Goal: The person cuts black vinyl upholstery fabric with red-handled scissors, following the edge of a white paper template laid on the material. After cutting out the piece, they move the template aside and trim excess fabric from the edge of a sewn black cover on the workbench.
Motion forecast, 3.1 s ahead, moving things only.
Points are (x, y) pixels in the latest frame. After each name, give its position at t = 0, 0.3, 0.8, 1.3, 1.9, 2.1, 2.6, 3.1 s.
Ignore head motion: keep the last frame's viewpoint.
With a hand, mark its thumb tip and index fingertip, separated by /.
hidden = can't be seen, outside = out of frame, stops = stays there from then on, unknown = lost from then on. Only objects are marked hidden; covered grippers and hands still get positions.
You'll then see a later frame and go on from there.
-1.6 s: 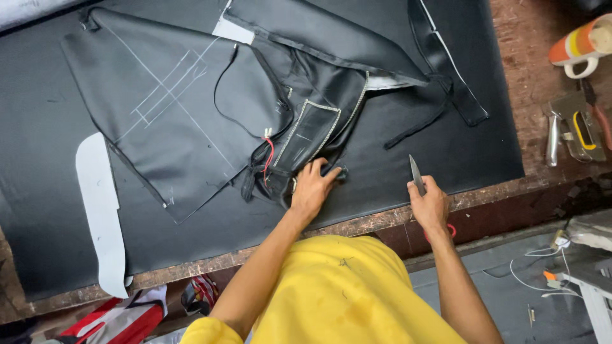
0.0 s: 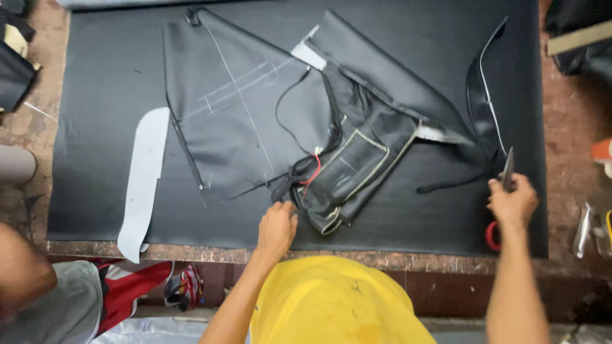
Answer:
red-handled scissors: (503, 196) (459, 213) hidden hidden (448, 206) (449, 206) (447, 217) hidden
left hand: (296, 217)/(293, 209) (297, 214)/(291, 214) (294, 210)/(285, 215) (295, 210)/(287, 215) (297, 210)/(289, 215) (297, 210)/(289, 215) (298, 207)/(290, 210) (299, 292)/(295, 289)
right hand: (492, 180)/(501, 176) (456, 186)/(466, 182) unknown

